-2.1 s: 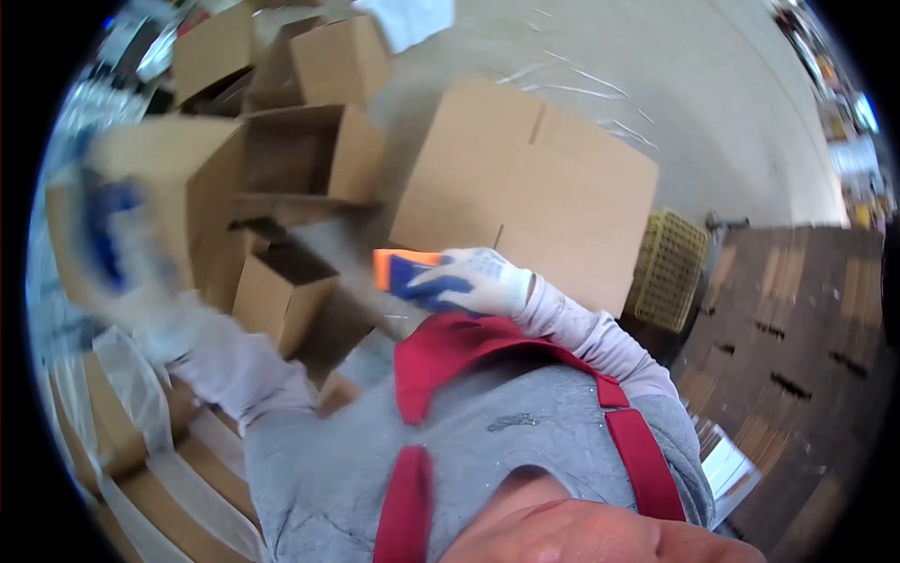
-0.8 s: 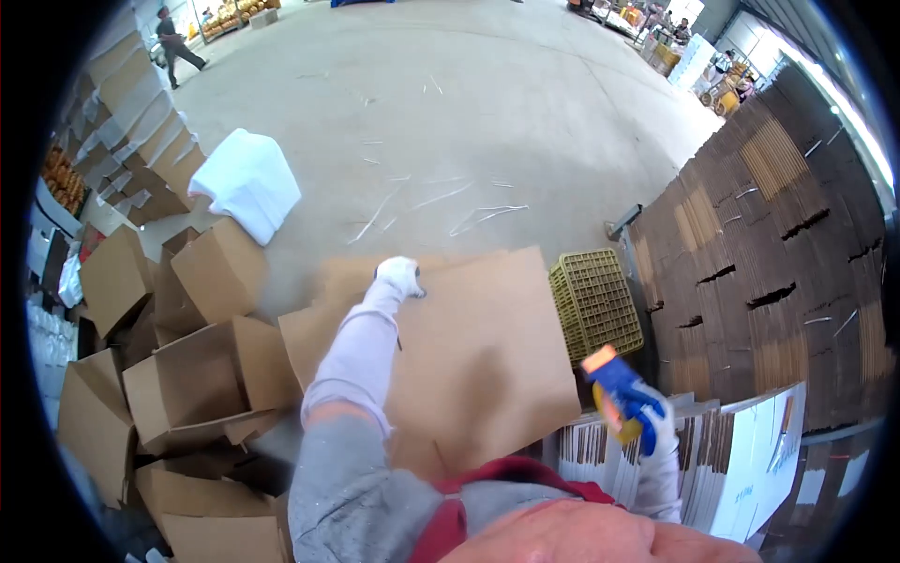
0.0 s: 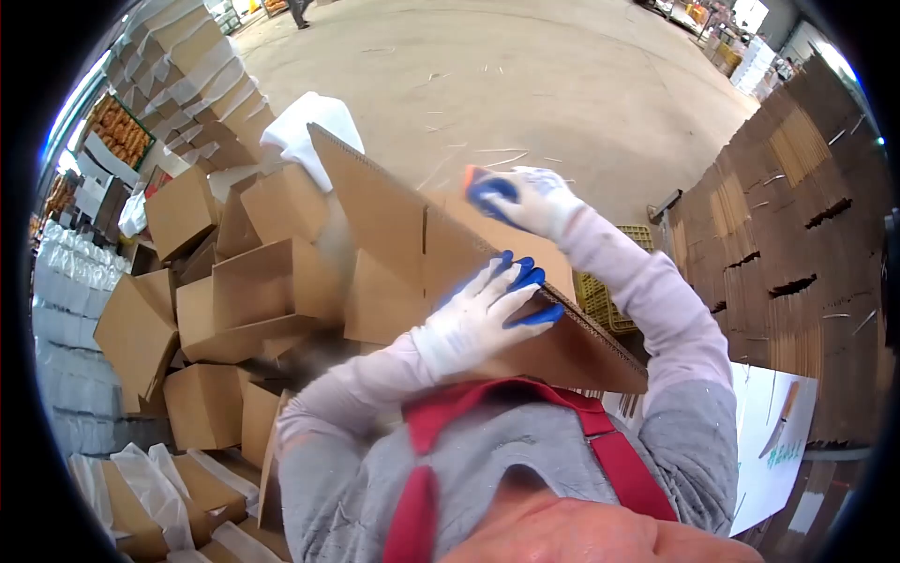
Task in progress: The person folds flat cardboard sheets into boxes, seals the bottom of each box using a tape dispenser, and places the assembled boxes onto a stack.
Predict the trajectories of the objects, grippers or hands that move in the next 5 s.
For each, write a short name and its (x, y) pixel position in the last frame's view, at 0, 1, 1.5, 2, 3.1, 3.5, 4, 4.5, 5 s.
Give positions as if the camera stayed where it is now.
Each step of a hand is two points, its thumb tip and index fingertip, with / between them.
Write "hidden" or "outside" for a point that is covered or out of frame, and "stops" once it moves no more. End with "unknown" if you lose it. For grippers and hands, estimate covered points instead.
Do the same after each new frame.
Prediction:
blue and orange tape dispenser: (488, 191) (551, 143) (610, 215) (603, 209) (524, 245) (520, 232) (455, 244) (446, 240) (442, 235)
brown cardboard box: (457, 274) (492, 263) (498, 277) (511, 282) (439, 297) (455, 285) (437, 275) (427, 265) (445, 281)
left hand: (507, 329)/(546, 314) (431, 301)/(443, 260) (546, 389)/(531, 337) (512, 425)/(508, 390) (380, 214)/(364, 188) (436, 169)/(410, 145) (397, 174)/(400, 194) (402, 194)/(407, 203) (372, 196)/(359, 195)
right hand: (477, 200)/(483, 193) (536, 168)/(541, 153) (574, 251)/(575, 236) (572, 238)/(570, 221) (500, 292)/(498, 279) (536, 262)/(524, 240) (488, 278)/(478, 262) (482, 264)/(466, 248) (462, 246)/(449, 232)

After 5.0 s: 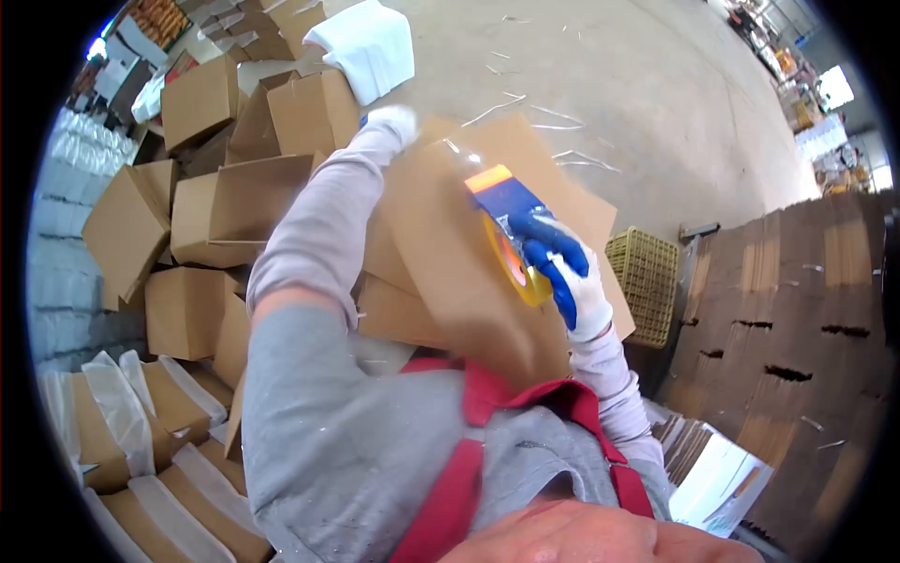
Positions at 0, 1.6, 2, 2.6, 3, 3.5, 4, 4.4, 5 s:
blue and orange tape dispenser: (512, 228) (372, 226) (523, 348) (600, 356) (769, 234) (526, 125) (639, 242) (646, 233) (638, 250)
brown cardboard box: (478, 253) (196, 158) (188, 158) stops
brown cardboard box: hidden (423, 218) (483, 230) (475, 263) (501, 256) (510, 259) (483, 260) (487, 286) (462, 286)
left hand: (420, 133)/(405, 126) (111, 105)/(94, 99) (500, 182)/(503, 152) (500, 202)/(502, 182) (495, 262)/(512, 245) (526, 341)/(532, 316) (531, 398)/(531, 330) (517, 372)/(498, 361) (451, 255)/(437, 229)
right hand: (533, 250)/(521, 226) (411, 251)/(397, 235) (525, 357)/(522, 346) (610, 373)/(611, 361) (778, 264)/(773, 232) (511, 142)/(531, 124) (624, 283)/(627, 252) (623, 273)/(625, 244) (578, 291)/(589, 266)

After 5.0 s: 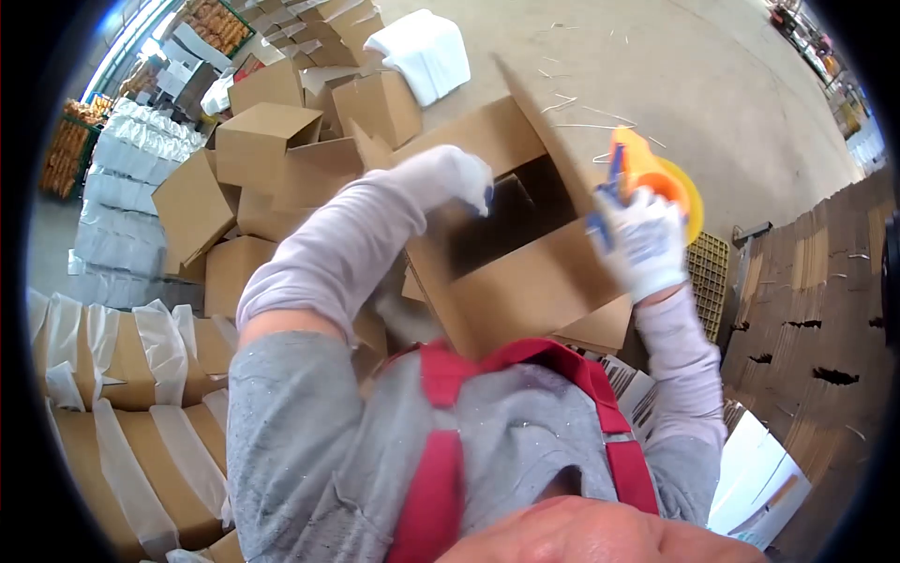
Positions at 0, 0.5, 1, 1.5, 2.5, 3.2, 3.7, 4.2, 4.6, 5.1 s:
blue and orange tape dispenser: (650, 183) (590, 194) (520, 184) (510, 181) (608, 382) (585, 332) (399, 186) (549, 273) (567, 325) (703, 126)
brown cardboard box: (499, 225) (504, 217) (497, 208) (491, 197) (532, 243) (518, 232) (281, 153) (334, 203) stops
brown cardboard box: hidden hidden hidden hidden hidden hidden (402, 246) (402, 246) (515, 184) (515, 150)
left hand: (490, 198)/(481, 181) (509, 108)/(489, 80) (473, 94)/(467, 102) (484, 145)/(490, 147) (500, 109)/(481, 99) (454, 120)/(452, 117) (152, 161)/(128, 169) (500, 173)/(497, 149) (537, 180)/(538, 161) (488, 161)/(497, 149)
right hand: (598, 222)/(607, 199) (589, 241)/(580, 212) (543, 228)/(536, 206) (545, 223)/(535, 204) (618, 422)/(615, 402) (581, 335)/(581, 334) (410, 206)/(396, 187) (551, 282)/(547, 274) (579, 332)/(578, 328) (708, 134)/(709, 118)

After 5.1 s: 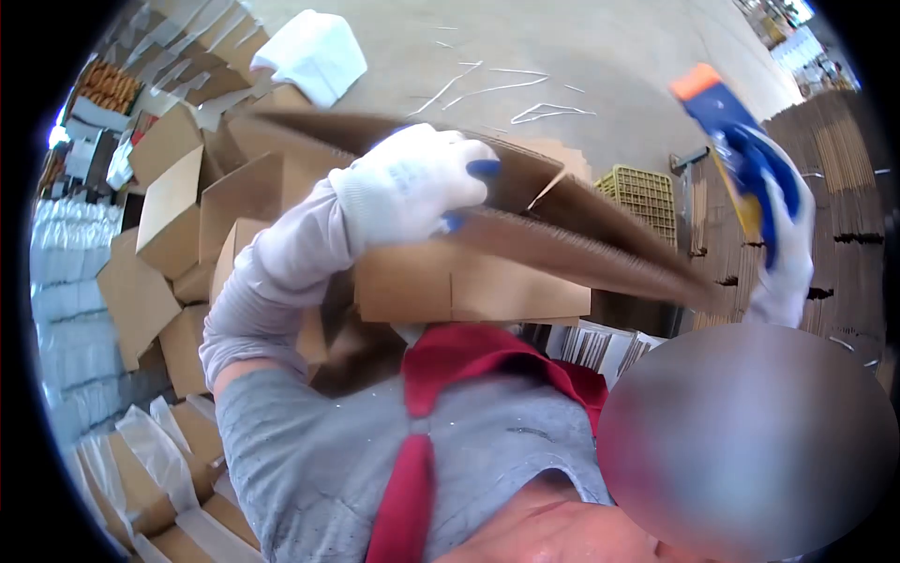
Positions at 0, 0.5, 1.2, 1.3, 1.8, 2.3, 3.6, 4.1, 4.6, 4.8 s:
blue and orange tape dispenser: (731, 148) (461, 92) (631, 175) (630, 173) (621, 160) (645, 180) (457, 187) (459, 187) (433, 170) (436, 169)
brown cardboard box: (492, 204) (361, 374) (524, 298) (528, 284) (520, 232) (546, 221) (434, 193) (411, 180) (451, 209) (436, 207)
left hand: (450, 215)/(459, 194) (515, 244)/(513, 241) (567, 370)/(565, 290) (570, 372)/(557, 318) (493, 356)/(494, 341) (435, 106)/(417, 75) (410, 81)/(407, 86) (424, 138)/(438, 150) (382, 131)/(380, 134) (379, 86)/(360, 86)
right hand: (742, 165)/(734, 135) (445, 129)/(450, 103) (604, 216)/(601, 187) (608, 213)/(605, 185) (602, 199)/(599, 174) (602, 210)/(603, 196) (482, 242)/(472, 226) (496, 238)/(481, 223) (455, 196)/(447, 180) (451, 196)/(445, 173)

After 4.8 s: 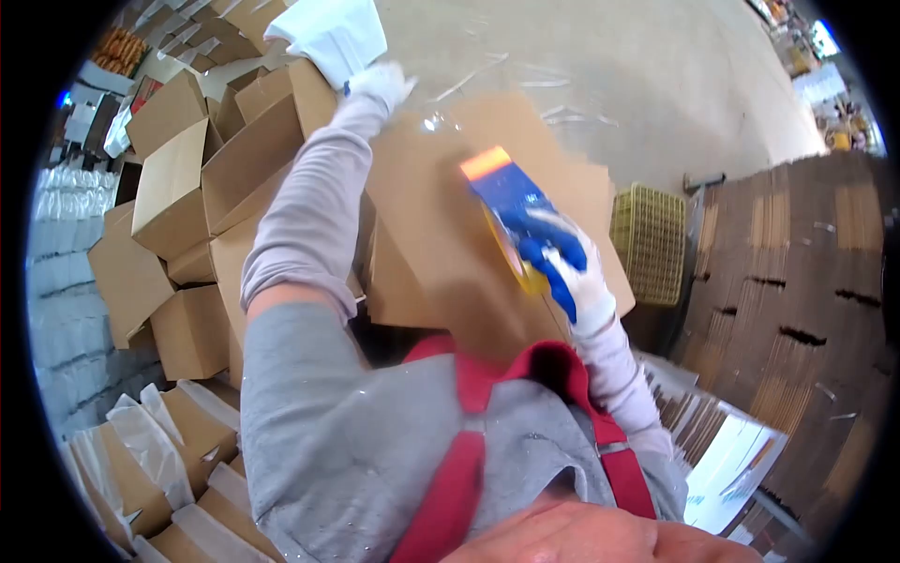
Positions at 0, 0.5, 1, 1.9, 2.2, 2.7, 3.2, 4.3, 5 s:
blue and orange tape dispenser: (509, 214) (588, 392) (573, 374) (248, 336) (446, 310) (452, 347) (449, 347) (510, 307) (712, 158)
brown cardboard box: (471, 225) (514, 257) (537, 284) hidden hidden hidden hidden hidden hidden
brown cardboard box: hidden hidden hidden (438, 256) (438, 256) (438, 256) (438, 256) (458, 219) (419, 178)
white cardboard box: hidden hidden hidden (289, 468) (416, 420) (415, 417) (388, 480) hidden hidden
left hand: (422, 83)/(397, 78) (489, 104)/(454, 80) (559, 219)/(569, 175) (158, 405)/(138, 404) (387, 418)/(379, 433) (409, 411)/(409, 407) (337, 494)/(320, 482) (460, 145)/(461, 120) (435, 174)/(448, 152)
right hand: (524, 249)/(519, 219) (598, 432)/(597, 413) (573, 379)/(566, 368) (272, 339)/(249, 336) (453, 306)/(443, 302) (462, 346)/(450, 336) (462, 342)/(448, 339) (514, 320)/(514, 308) (748, 188)/(738, 162)

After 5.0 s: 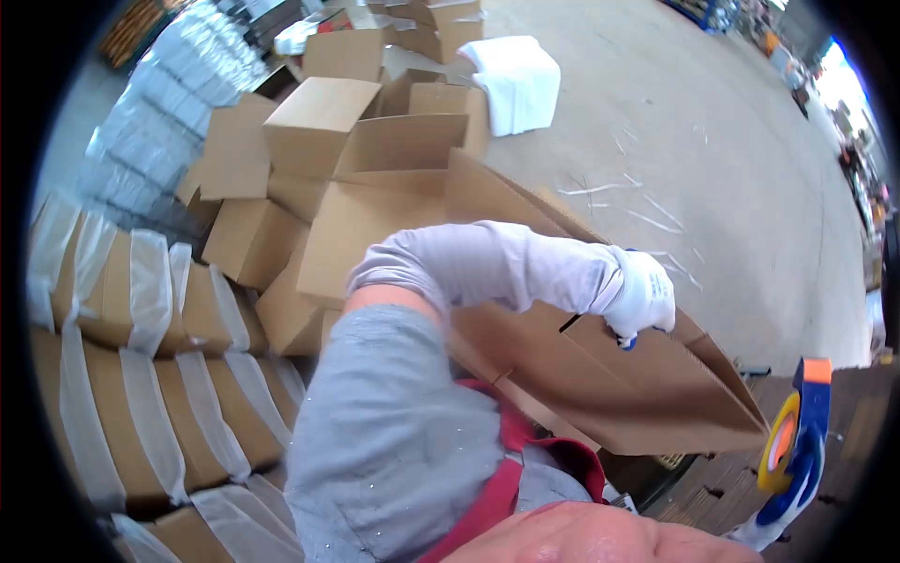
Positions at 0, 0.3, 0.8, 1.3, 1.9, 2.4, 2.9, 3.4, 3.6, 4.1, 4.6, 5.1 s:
blue and orange tape dispenser: (796, 429) (671, 325) (731, 271) (727, 372) (724, 378) (661, 366) (643, 350) (618, 353) (618, 344) (630, 370) (626, 373) (629, 331)
brown cardboard box: (598, 324) (597, 333) (617, 348) (593, 340) (587, 336) (561, 346) (566, 337) (590, 324) stops
left hand: (623, 340)/(640, 325) (596, 351)/(596, 351) (576, 395)/(584, 364) (607, 521)/(618, 471) (645, 323)/(659, 292) (584, 214)/(581, 171) (620, 242)/(617, 206) (621, 305)/(596, 308) (605, 295)/(614, 296) (630, 255)/(614, 302) (607, 325)/(616, 330) (617, 249)/(613, 236)
right hand: (802, 464)/(809, 440) (669, 338)/(672, 318) (714, 288)/(726, 262) (687, 381)/(701, 360) (689, 383)/(701, 367) (609, 397)/(617, 379) (634, 421)/(644, 396) (616, 411)/(615, 392) (624, 408)/(617, 387) (625, 427)/(629, 409) (625, 429)/(622, 419) (629, 387)/(628, 360)

